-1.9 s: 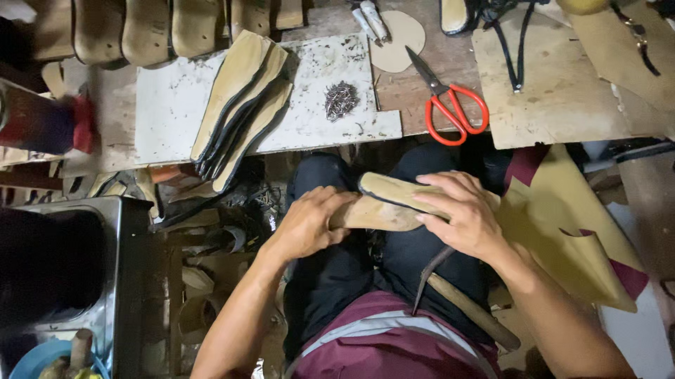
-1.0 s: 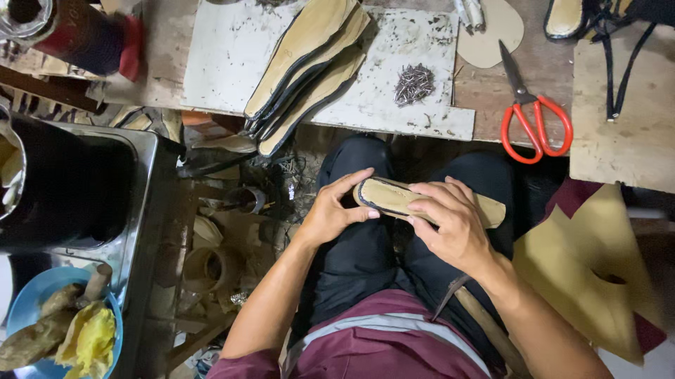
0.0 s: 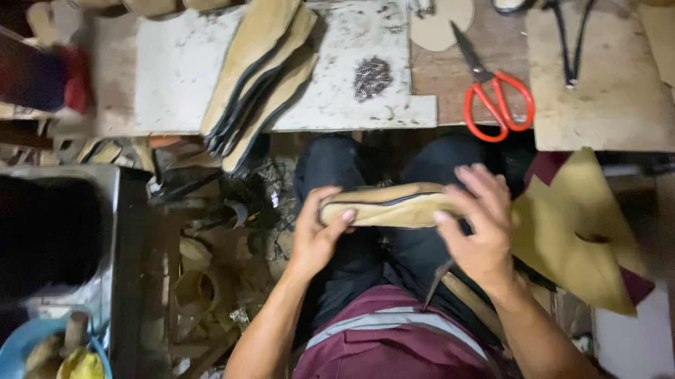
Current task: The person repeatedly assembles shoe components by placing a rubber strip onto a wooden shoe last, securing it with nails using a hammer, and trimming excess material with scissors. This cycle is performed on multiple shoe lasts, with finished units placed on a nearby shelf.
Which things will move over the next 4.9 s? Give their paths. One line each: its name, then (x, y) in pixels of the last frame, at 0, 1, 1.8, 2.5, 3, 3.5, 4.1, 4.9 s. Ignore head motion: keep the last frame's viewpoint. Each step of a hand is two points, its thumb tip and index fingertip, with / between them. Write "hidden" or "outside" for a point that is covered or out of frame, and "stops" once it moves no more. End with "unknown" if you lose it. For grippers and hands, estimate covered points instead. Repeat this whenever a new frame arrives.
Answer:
wooden shoe last: (388, 196) (405, 232) (404, 210) (399, 187) (403, 179) (404, 178) (400, 175) (399, 174)
tan insole with black edging: (392, 212) (409, 258) (412, 230) (407, 205) (411, 194) (407, 193) (406, 190) (403, 187)
left hand: (350, 213)/(341, 191) (344, 255)/(334, 224) (350, 229)/(340, 203) (352, 200)/(345, 179) (362, 186)/(353, 169) (358, 183)/(349, 164) (354, 178)/(344, 161) (353, 176)/(342, 159)
right hand: (438, 215)/(448, 190) (460, 275)/(484, 236) (476, 229)/(481, 210) (468, 202)/(473, 190) (428, 139)/(434, 125) (377, 61)/(380, 52) (347, 70)/(348, 62) (359, 47)/(355, 52)

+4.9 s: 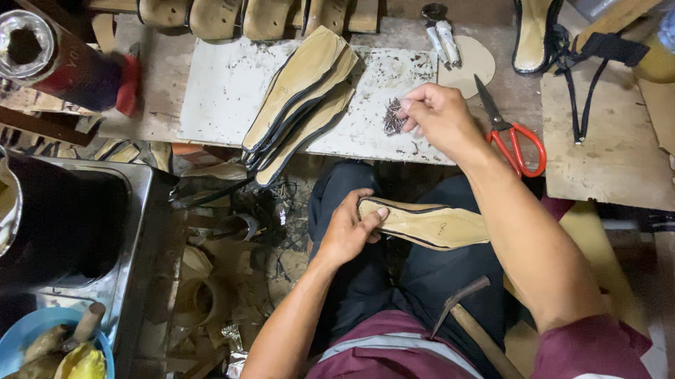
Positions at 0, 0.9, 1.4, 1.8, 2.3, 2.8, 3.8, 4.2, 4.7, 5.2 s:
wooden-handled hammer: (472, 330) (472, 330) (472, 330) (472, 330) (472, 330) (472, 330) (472, 330) (487, 322) (410, 248) (401, 237)
small metal nail: (402, 106) (369, 202) (363, 200) (361, 199) (360, 198) (357, 197) hidden hidden hidden hidden
right hand: (402, 102)/(398, 105) (375, 202)/(377, 201) (369, 200)/(371, 198) (368, 198)/(372, 196) (364, 198)/(370, 196) (362, 196)/(368, 195) (451, 301)/(457, 278) (482, 345)/(497, 305) (409, 270)/(413, 239) (405, 262)/(407, 228)

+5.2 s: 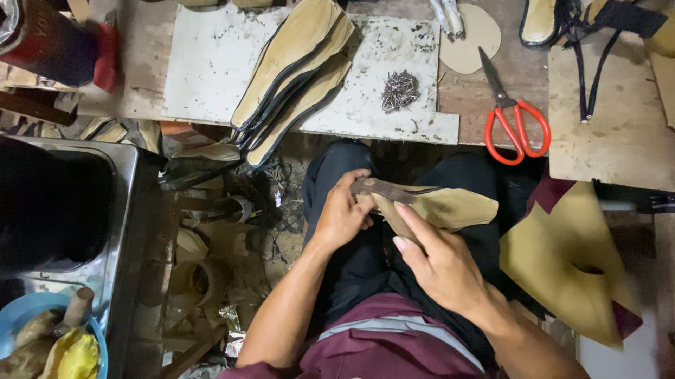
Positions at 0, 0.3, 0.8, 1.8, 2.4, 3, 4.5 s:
wooden shoe last: (422, 196) (423, 196) (420, 203) (448, 282) (435, 278) (412, 272) (420, 253)
tan insole with black edging: (428, 206) (429, 207) (425, 220) (441, 298) (429, 289) (412, 277) (425, 254)
wooden-handled hammer: (399, 219) (400, 223) (474, 321) (481, 328) stops
left hand: (373, 196)/(368, 174) (374, 199)/(369, 176) (377, 210)/(369, 190) (451, 288)/(447, 245) (436, 267)/(434, 242) (412, 243)/(411, 230) (444, 213)/(440, 207)
right hand: (402, 245)/(404, 210) (398, 246)/(399, 206) (481, 344)/(486, 315) (439, 302)/(459, 263) (440, 288)/(443, 251) (445, 252)/(441, 230) (428, 108)/(422, 96)

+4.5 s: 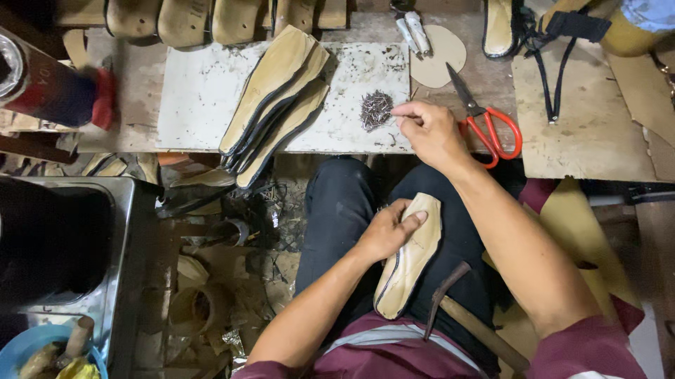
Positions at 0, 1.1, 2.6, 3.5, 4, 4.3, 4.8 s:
small metal nail: hidden hidden hidden (381, 108) (425, 194) (434, 218) (427, 226)
left hand: (423, 214)/(421, 209) (430, 230)/(429, 213) (431, 230)/(428, 214) (426, 224)/(424, 210) (424, 225)/(421, 209) (432, 228)/(427, 213) (428, 230)/(430, 222)
right hand: (395, 116)/(389, 106) (447, 218)/(443, 218) (387, 108)/(388, 98) (373, 98)/(373, 98) (430, 193)/(429, 193) (441, 218)/(440, 214) (436, 229)/(434, 222)

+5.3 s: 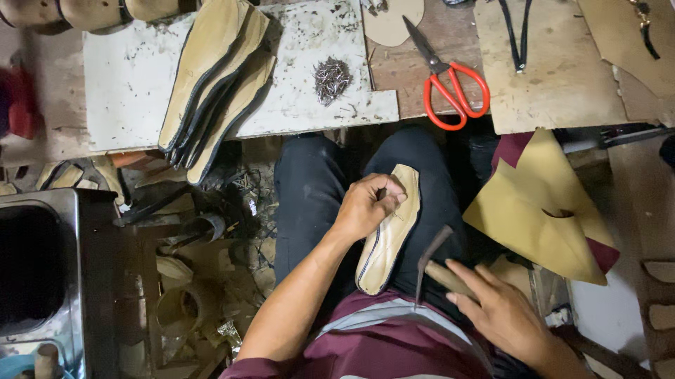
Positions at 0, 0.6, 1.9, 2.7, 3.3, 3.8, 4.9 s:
wooden shoe last: (384, 232) (385, 232) (373, 261) (332, 266) (356, 284) (363, 297) (412, 310)
tan insole with black edging: (389, 232) (389, 232) (348, 254) (314, 199) (341, 212) (349, 226) (422, 246)
wooden-handled hammer: (448, 278) (463, 241) (466, 302) (466, 302) hidden hidden hidden
red-handled scissors: (444, 74) (444, 74) (444, 74) (454, 88) (397, 267) (404, 274) (446, 239)
left hand: (394, 200)/(399, 195) (396, 199)/(399, 195) (366, 242)/(377, 189) (314, 220)/(319, 208) (333, 233)/(344, 217) (344, 252)/(354, 234) (415, 270)/(417, 220)
right hand: (452, 297)/(450, 256) (449, 253)/(456, 226) (473, 236)/(479, 212) (460, 119)/(469, 80) (397, 291)/(410, 268) (410, 288)/(421, 280) (437, 277)/(449, 245)

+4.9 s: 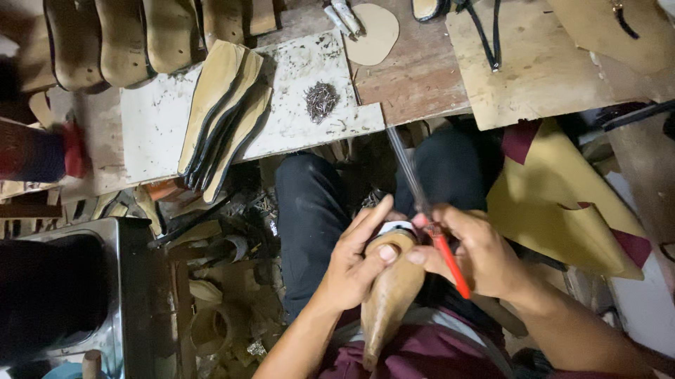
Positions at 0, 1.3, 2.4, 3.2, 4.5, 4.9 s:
wooden shoe last: (390, 290) (268, 222) (269, 258) (265, 229) (390, 231) (331, 261)
tan insole with black edging: (395, 228) (275, 191) (281, 219) (277, 198) (309, 210) (321, 207)
red-handled scissors: (430, 226) (390, 248) (400, 260) (384, 253) (485, 202) (423, 245)
left hand: (390, 251)/(390, 206) (338, 236)/(337, 217) (356, 273)/(353, 257) (320, 240)/(327, 219) (319, 224)/(310, 208) (321, 225)/(318, 207)
right hand: (411, 256)/(421, 226) (392, 267)/(400, 241) (403, 278)/(407, 258) (382, 271)/(390, 245) (483, 211)/(471, 206) (415, 264)/(420, 247)

